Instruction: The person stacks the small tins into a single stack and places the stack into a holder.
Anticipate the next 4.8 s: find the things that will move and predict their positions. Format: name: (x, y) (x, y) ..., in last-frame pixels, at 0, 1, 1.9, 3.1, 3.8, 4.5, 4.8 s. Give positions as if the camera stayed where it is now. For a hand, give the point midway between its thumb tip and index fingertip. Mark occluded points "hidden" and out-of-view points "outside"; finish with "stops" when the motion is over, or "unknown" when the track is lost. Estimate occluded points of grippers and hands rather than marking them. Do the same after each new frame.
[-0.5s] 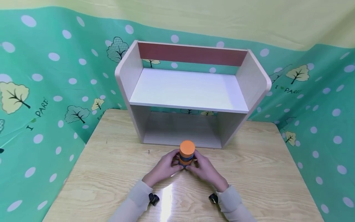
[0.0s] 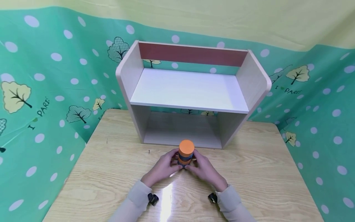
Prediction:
stack of orange and blue tins: (186, 154) (187, 150) (188, 146) (188, 138) (188, 129) (190, 120) (191, 113)
left hand: (181, 159) (182, 156) (182, 153) (182, 146) (181, 138) (183, 130) (183, 126)
right hand: (184, 160) (185, 157) (186, 155) (188, 147) (188, 140) (190, 131) (191, 127)

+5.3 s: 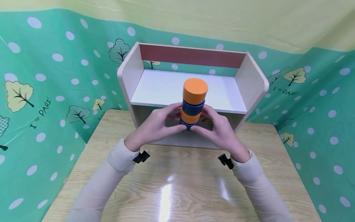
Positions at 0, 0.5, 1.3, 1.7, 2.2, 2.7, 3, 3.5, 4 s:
stack of orange and blue tins: (193, 104) (195, 94) (193, 81) (191, 77) (189, 75) (190, 74) (190, 73) (190, 68) (189, 64)
left hand: (184, 117) (185, 109) (184, 94) (182, 89) (181, 88) (180, 86) stops
right hand: (192, 118) (193, 109) (190, 95) (189, 90) (188, 89) (191, 87) (192, 85) (193, 86) (190, 87)

